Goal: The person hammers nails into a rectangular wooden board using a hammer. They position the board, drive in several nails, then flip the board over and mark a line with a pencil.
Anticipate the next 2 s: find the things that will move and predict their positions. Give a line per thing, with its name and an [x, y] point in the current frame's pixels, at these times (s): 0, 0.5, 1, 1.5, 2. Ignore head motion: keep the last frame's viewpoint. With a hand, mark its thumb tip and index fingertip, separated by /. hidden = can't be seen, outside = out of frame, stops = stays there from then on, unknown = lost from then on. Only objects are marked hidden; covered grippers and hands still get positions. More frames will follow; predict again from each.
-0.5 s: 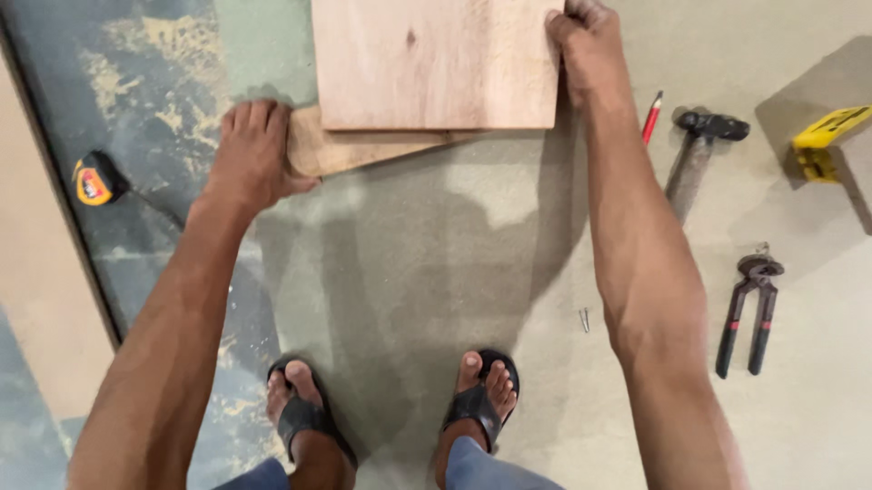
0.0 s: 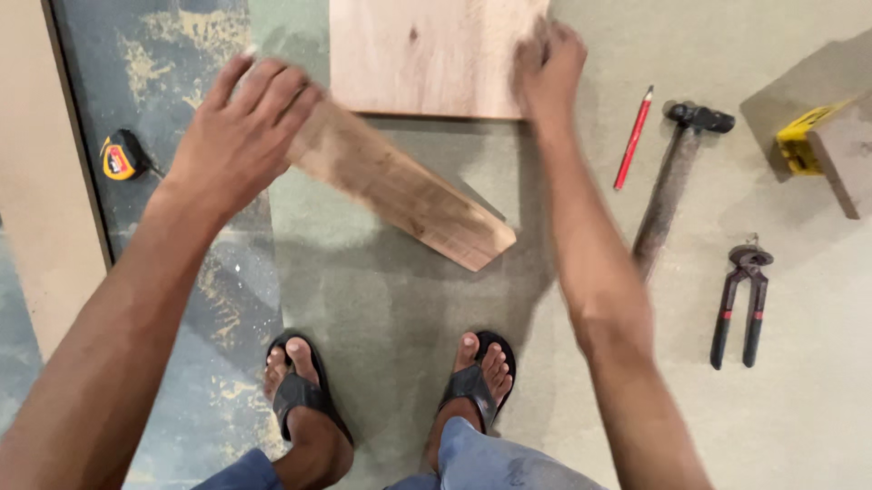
narrow wooden plank: [381, 174] [484, 75] [535, 74] stops
wide pale rectangular board: [433, 54] [445, 36] stops
grey-brown wooden stand with yellow piece: [845, 152] [845, 152] [845, 152] [841, 112] [671, 79]
left hand: [282, 139]/[313, 87] [428, 37]/outside [430, 162]/[435, 153] [488, 168]/[491, 147] [529, 148]/[529, 135]
right hand: [530, 39]/[542, 19] [452, 204]/[518, 143] [774, 174]/[770, 172] [851, 120]/[824, 113] [686, 112]/[699, 100]

